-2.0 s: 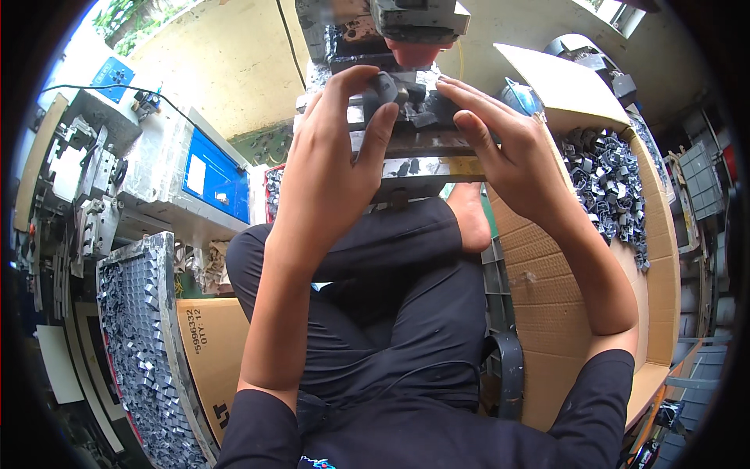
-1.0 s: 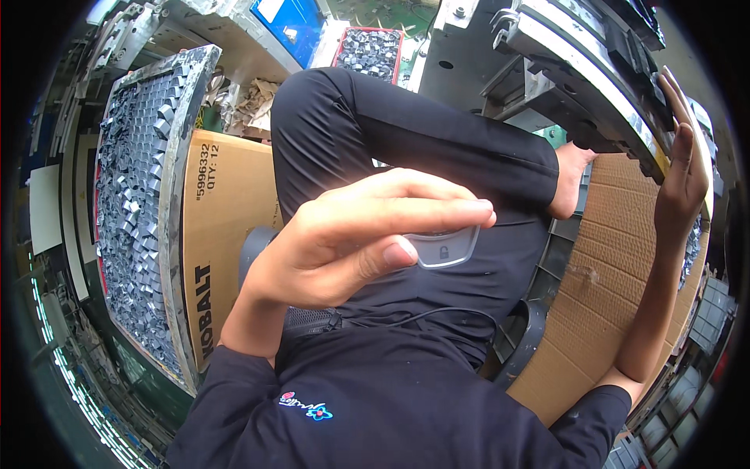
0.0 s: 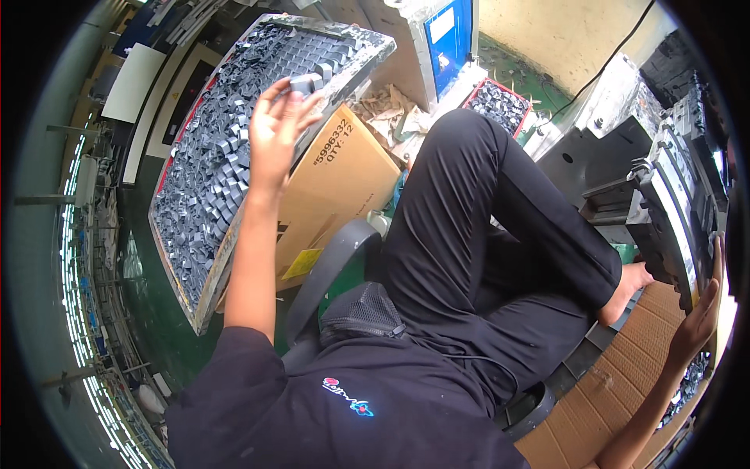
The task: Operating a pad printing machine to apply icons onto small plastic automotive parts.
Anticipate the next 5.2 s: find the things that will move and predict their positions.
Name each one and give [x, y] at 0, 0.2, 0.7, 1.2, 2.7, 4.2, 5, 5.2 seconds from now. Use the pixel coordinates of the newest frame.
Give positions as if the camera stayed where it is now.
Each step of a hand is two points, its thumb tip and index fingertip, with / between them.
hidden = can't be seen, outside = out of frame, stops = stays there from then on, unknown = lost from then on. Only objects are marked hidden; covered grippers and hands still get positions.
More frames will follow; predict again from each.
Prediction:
small gray curved plastic part: [304, 84] [248, 112] [258, 143] [258, 146] hidden hidden hidden hidden
left hand: [298, 93]/[291, 80] [245, 114]/[239, 108] [272, 143]/[261, 127] [274, 146]/[265, 131] [625, 305]/[634, 303] [691, 282]/[690, 266] [725, 189]/[717, 186] [719, 185]/[714, 173]

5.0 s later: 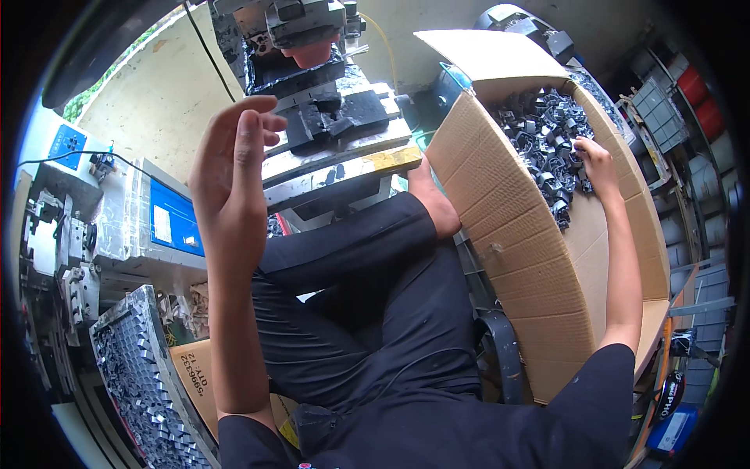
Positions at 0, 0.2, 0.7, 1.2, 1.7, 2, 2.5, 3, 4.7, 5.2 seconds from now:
small gray curved plastic part: hidden [574, 133] [527, 127] [525, 139] [528, 143] [533, 140] [534, 140] [378, 105] [324, 108] [327, 108]
left hand: [251, 115]/[274, 105] [272, 103]/[280, 92] [337, 149]/[285, 99] unknown
right hand: [578, 151]/[576, 142] [576, 141]/[575, 133] [532, 147]/[528, 137] [533, 154]/[530, 147] [537, 148]/[536, 145] [539, 148]/[539, 145] [543, 144]/[541, 140] [402, 125]/[390, 108] [354, 169]/[346, 115] [356, 166]/[345, 113]

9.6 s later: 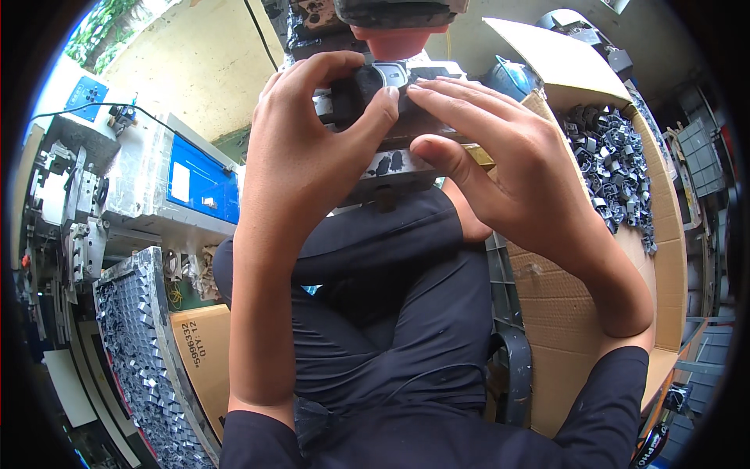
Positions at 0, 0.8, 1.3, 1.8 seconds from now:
small gray curved plastic part: [388, 76] [390, 76] [377, 78] [368, 301]
left hand: [385, 96]/[348, 66] [387, 99]/[351, 65] [378, 108]/[356, 56] [360, 326]/[368, 257]

